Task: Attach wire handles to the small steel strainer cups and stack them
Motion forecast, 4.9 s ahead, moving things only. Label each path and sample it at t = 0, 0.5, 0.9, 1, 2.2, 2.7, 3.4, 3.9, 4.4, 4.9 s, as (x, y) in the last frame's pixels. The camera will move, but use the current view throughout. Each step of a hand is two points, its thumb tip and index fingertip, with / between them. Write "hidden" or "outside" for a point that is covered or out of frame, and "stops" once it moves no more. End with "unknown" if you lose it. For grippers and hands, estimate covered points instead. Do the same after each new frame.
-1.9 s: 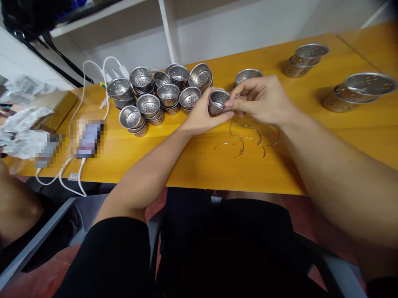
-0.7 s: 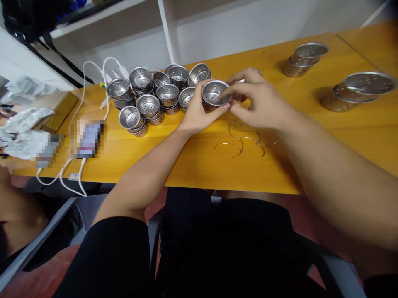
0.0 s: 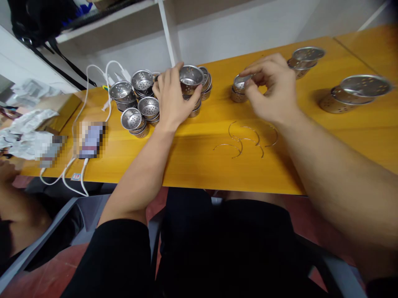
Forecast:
perforated steel strainer cup: (191, 79) (192, 91) stops
perforated steel strainer cup: (241, 84) (241, 84) (241, 84) (245, 82) (219, 103) stops
curved wire handle: (241, 147) (241, 147) (241, 147) (241, 147) hidden (236, 138) (246, 130) (244, 104) (242, 91) (246, 87)
curved wire handle: (223, 145) (223, 145) (223, 145) (223, 145) (223, 145) (231, 128) hidden hidden hidden hidden
left hand: (199, 87)/(186, 63) (194, 98)/(192, 89) (206, 96)/(207, 74) (221, 106)/(224, 89) (228, 111)/(224, 91) (228, 116)/(221, 93) (228, 117)/(220, 96) (227, 116)/(219, 92) (231, 116)/(224, 94) (224, 114)/(220, 93)
right hand: (244, 85)/(236, 78) (240, 87)/(233, 85) (249, 90)/(246, 79) (244, 96)/(244, 86) unknown

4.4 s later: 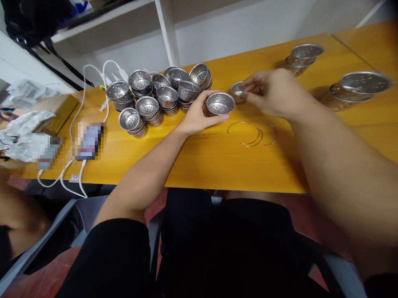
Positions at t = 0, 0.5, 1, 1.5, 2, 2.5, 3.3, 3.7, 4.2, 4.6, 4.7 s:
curved wire handle: (241, 89) (244, 86) (245, 87) (245, 86) (231, 94) (226, 99) (220, 106) stops
left hand: (230, 115)/(223, 93) (223, 113)/(218, 92) (230, 122)/(220, 98) (226, 114)/(221, 90) (230, 122)/(221, 91) (234, 122)/(222, 93) (228, 119)/(221, 93) (226, 117)/(221, 93) (223, 117)/(220, 94) (226, 117)/(220, 96) (226, 117)/(220, 96)
right hand: (242, 97)/(236, 93) (236, 90)/(238, 87) (236, 86)/(238, 87) (231, 86)/(242, 87) (222, 98)/(231, 98) (217, 98)/(229, 96) (225, 104)/(231, 102) (219, 111)/(230, 104) (218, 111)/(229, 105) (217, 107)/(229, 105) (217, 108)/(229, 105)

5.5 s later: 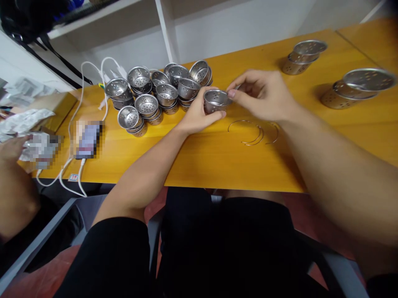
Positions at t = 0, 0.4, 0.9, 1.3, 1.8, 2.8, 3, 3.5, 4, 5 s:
perforated steel strainer cup: (216, 101) (216, 101) (218, 95) (169, 70) (169, 80) stops
perforated steel strainer cup: (238, 88) (238, 88) (238, 88) (238, 88) (238, 88) (240, 80) (225, 90) (217, 87) (217, 85) (218, 89)
curved wire handle: (224, 94) (218, 101) hidden hidden hidden hidden hidden hidden hidden hidden
curved wire handle: hidden hidden hidden (213, 109) (213, 109) (213, 109) (215, 109) (219, 110) (223, 110) (240, 120)
left hand: (226, 111)/(219, 89) (228, 112)/(218, 90) (227, 111)/(217, 74) (185, 78)/(181, 45) (186, 93)/(183, 70) (222, 111)/(222, 91) (227, 107)/(221, 81) (224, 92)/(214, 64) (226, 94)/(221, 66) (220, 102)/(213, 72)
right hand: (221, 96)/(227, 95) (220, 110)/(223, 106) (231, 91)/(230, 83) (240, 86)/(231, 82) (238, 86)/(232, 86) (238, 94)/(241, 89) (224, 105)/(229, 96) (218, 117)/(212, 116) (218, 115)/(212, 112) (247, 126)/(247, 129)

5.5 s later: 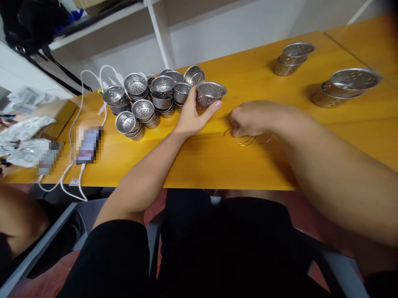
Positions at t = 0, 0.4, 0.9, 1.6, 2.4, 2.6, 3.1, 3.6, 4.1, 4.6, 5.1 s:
perforated steel strainer cup: (210, 94) (209, 95) (210, 98) (209, 102) (211, 103) (212, 104) (214, 106) (214, 106) (214, 105) (215, 105) (210, 105)
curved wire handle: (231, 129) (230, 103) (232, 94) (230, 85) (229, 83) (222, 92) (220, 97) (219, 97) (219, 97) (220, 98) (215, 104)
left hand: (214, 105)/(206, 77) (215, 106)/(204, 76) (217, 105)/(208, 77) (222, 115)/(212, 87) (222, 115)/(214, 88) (222, 117)/(214, 91) (224, 120)/(215, 92) (226, 121)/(215, 93) (226, 120)/(215, 93) (227, 121)/(215, 94) (224, 112)/(216, 98)
right hand: (235, 133)/(239, 131) (236, 110)/(232, 106) (236, 99)/(228, 97) (228, 90)/(227, 91) (222, 88)/(226, 88) (215, 94)/(220, 96) (210, 98)/(215, 98) (210, 98)/(220, 98) (212, 100)/(222, 100) (211, 99)/(221, 100) (212, 99)/(218, 102)

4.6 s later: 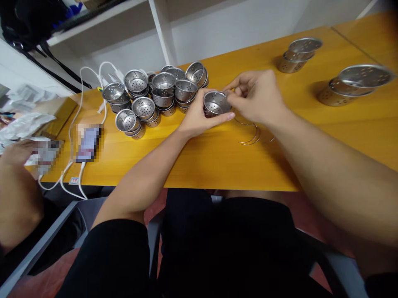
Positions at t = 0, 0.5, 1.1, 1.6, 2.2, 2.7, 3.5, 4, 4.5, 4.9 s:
perforated steel strainer cup: (217, 103) (212, 103) (213, 104) (212, 105) (211, 102) (212, 102) (227, 93) (214, 96) stops
curved wire handle: (223, 95) (218, 102) (214, 106) (215, 108) (220, 96) (215, 103) hidden hidden hidden hidden
left hand: (230, 119)/(218, 92) (226, 110)/(218, 96) (228, 117)/(217, 96) (226, 117)/(217, 96) (225, 112)/(214, 89) (224, 113)/(213, 91) (223, 117)/(221, 110) (223, 117)/(221, 112) stops
right hand: (213, 97)/(224, 98) (215, 97)/(220, 100) (215, 112)/(224, 104) (211, 112)/(225, 102) (213, 102)/(221, 100) (217, 111)/(216, 108) (233, 100)/(230, 95) (221, 109)/(220, 102) (264, 80)/(283, 50) (267, 80)/(284, 56)

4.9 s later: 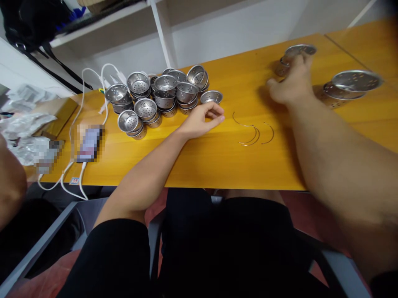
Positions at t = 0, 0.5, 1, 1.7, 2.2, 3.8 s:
perforated steel strainer cup: (299, 54) (282, 65) (270, 70) (265, 72) (266, 72) (223, 109)
perforated steel strainer cup: (284, 67) (273, 76) (261, 81) (256, 85) (255, 86) (261, 85)
left hand: (222, 119)/(221, 115) (222, 120)/(221, 115) (222, 120)/(220, 115) (221, 120)/(221, 116) (221, 120)/(221, 116) (228, 123)/(221, 101)
right hand: (264, 84)/(280, 61) (266, 87)/(267, 79) (258, 85)/(261, 81) (252, 86)/(258, 84) (250, 88)/(261, 86) (240, 128)/(249, 120)

